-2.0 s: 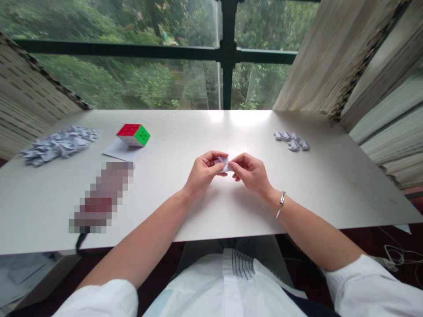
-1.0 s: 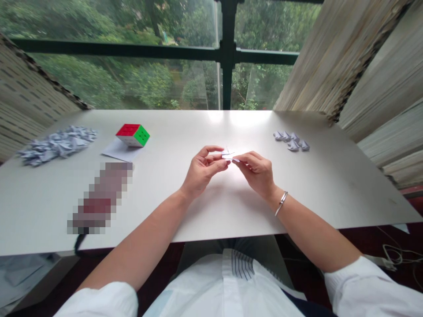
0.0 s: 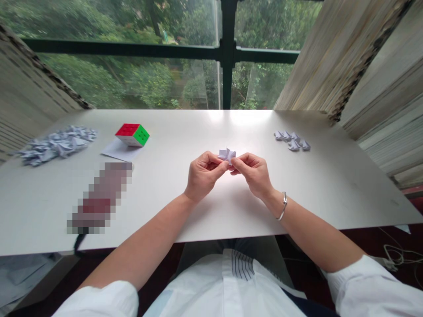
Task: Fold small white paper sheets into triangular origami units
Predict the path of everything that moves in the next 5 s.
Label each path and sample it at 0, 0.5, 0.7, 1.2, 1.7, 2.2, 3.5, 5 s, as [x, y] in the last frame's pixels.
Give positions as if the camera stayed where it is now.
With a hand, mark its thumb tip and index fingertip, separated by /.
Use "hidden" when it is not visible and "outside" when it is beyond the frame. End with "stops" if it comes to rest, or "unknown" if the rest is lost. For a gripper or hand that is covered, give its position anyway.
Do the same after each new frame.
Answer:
left hand: [230, 165]/[222, 166] [230, 164]/[216, 161] [231, 165]/[216, 161] [229, 161]/[224, 160] [228, 160]/[224, 160] [230, 163]/[227, 163] [229, 162]/[224, 163] [223, 159]/[220, 162]
right hand: [232, 160]/[234, 166] [232, 159]/[236, 164] [232, 160]/[235, 158] [235, 157]/[237, 159] [235, 157]/[236, 160] [233, 159]/[234, 163] [226, 163]/[230, 168] [231, 165]/[226, 162]

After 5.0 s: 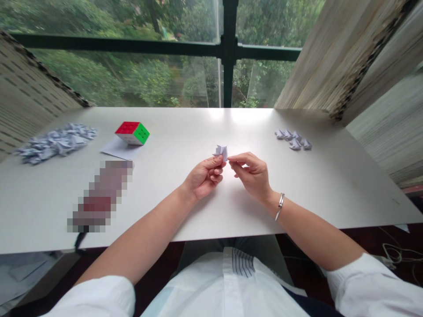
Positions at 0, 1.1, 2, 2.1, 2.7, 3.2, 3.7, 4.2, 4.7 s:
small folded white paper: [221, 153] [227, 157] [228, 160] [228, 160] [228, 160] [227, 160] [225, 158] [226, 157] [229, 157]
left hand: [224, 158]/[221, 161] [226, 162]/[224, 163] [228, 167]/[225, 167] [227, 166]/[224, 166] [228, 166]/[223, 166] [228, 169]/[224, 168] [228, 166]/[223, 165] [229, 162]/[224, 162] [233, 164]/[231, 165]
right hand: [233, 164]/[227, 161] [229, 169]/[231, 170] [232, 173]/[228, 171] [232, 172]/[229, 170] [233, 172]/[227, 168] [235, 170]/[227, 171] [232, 169]/[228, 168] [237, 157]/[237, 158] [233, 158]/[237, 163]

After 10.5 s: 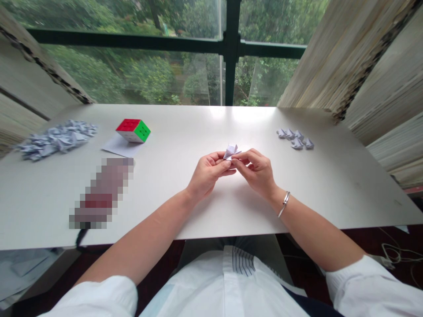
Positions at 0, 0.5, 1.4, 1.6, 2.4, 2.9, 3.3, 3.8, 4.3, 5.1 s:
left hand: [233, 161]/[234, 156] [231, 156]/[232, 156] [228, 158]/[228, 151] [227, 154]/[225, 147] [225, 152]/[225, 155] [226, 154]/[226, 149] [226, 155]/[222, 145] [233, 162]/[228, 145] [233, 161]/[229, 144] [236, 167]/[230, 147]
right hand: [234, 162]/[232, 161] [237, 158]/[236, 161] [234, 163]/[233, 153] [234, 161]/[239, 162] [239, 155]/[239, 159] [234, 163]/[232, 159] [233, 163]/[234, 159] [234, 164]/[233, 159] [239, 160]/[233, 153] [238, 165]/[238, 161]

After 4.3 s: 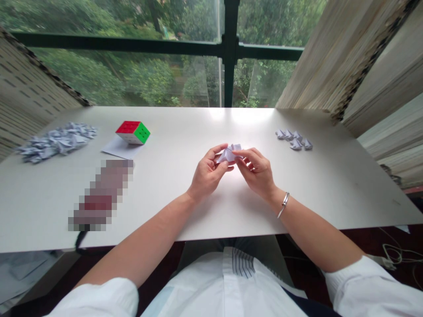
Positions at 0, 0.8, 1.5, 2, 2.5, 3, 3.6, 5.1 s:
small folded white paper: [229, 154] [230, 156] [229, 153] [230, 153] [229, 150] [231, 153] [231, 160] [234, 163]
left hand: [232, 162]/[228, 146] [235, 168]/[229, 148] [233, 167]/[225, 163] [232, 168]/[230, 159] [232, 167]/[230, 161] [227, 163]/[225, 154] [228, 160]/[224, 157] [231, 163]/[231, 162]
right hand: [238, 162]/[232, 155] [237, 166]/[237, 162] [238, 165]/[236, 164] [238, 165]/[235, 161] [237, 164]/[236, 164] [239, 161]/[234, 161] [237, 161]/[238, 151] [232, 164]/[234, 166]

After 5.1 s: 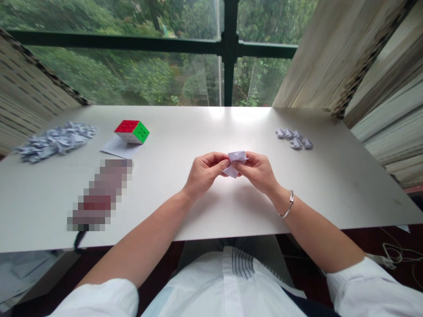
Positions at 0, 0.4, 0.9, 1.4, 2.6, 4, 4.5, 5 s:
small folded white paper: [234, 163] [227, 156] [229, 158] [230, 159] [228, 154] [228, 156] stops
left hand: [231, 163]/[231, 161] [225, 155]/[223, 154] [227, 159]/[224, 157] [230, 165]/[218, 155] [231, 168]/[225, 169] [231, 163]/[223, 156] [231, 162]/[225, 157] [229, 161]/[228, 153]
right hand: [232, 164]/[233, 165] [240, 156]/[240, 151] [237, 160]/[237, 151] [235, 162]/[233, 161] [232, 166]/[233, 150] [233, 162]/[235, 159] [231, 163]/[235, 163] [232, 162]/[233, 163]

